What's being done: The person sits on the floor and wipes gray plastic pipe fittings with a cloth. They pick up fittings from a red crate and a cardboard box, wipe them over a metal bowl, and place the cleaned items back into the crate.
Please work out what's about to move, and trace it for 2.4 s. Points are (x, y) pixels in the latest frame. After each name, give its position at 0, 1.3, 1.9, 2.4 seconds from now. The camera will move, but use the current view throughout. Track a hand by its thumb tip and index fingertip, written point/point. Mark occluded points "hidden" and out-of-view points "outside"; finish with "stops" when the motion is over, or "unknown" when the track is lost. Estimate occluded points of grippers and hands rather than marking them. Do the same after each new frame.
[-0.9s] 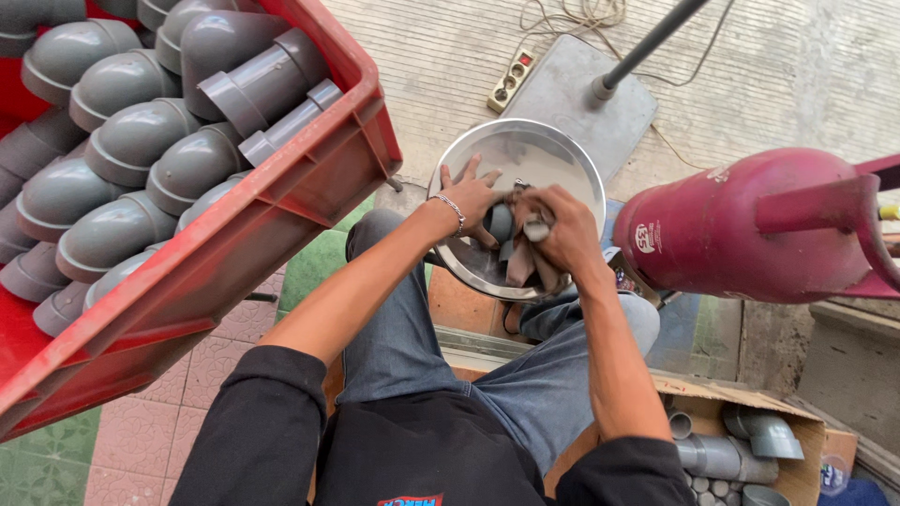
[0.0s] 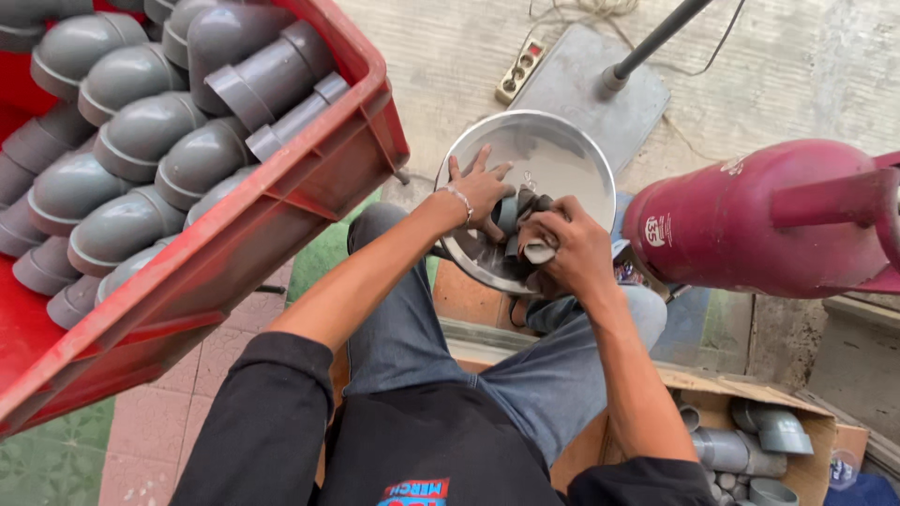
brown wiping cloth: (533, 236) (554, 222) (557, 251) (534, 232)
right hand: (527, 238)/(530, 223) (535, 213)/(537, 193) (553, 253)/(541, 238) (521, 242)/(521, 231)

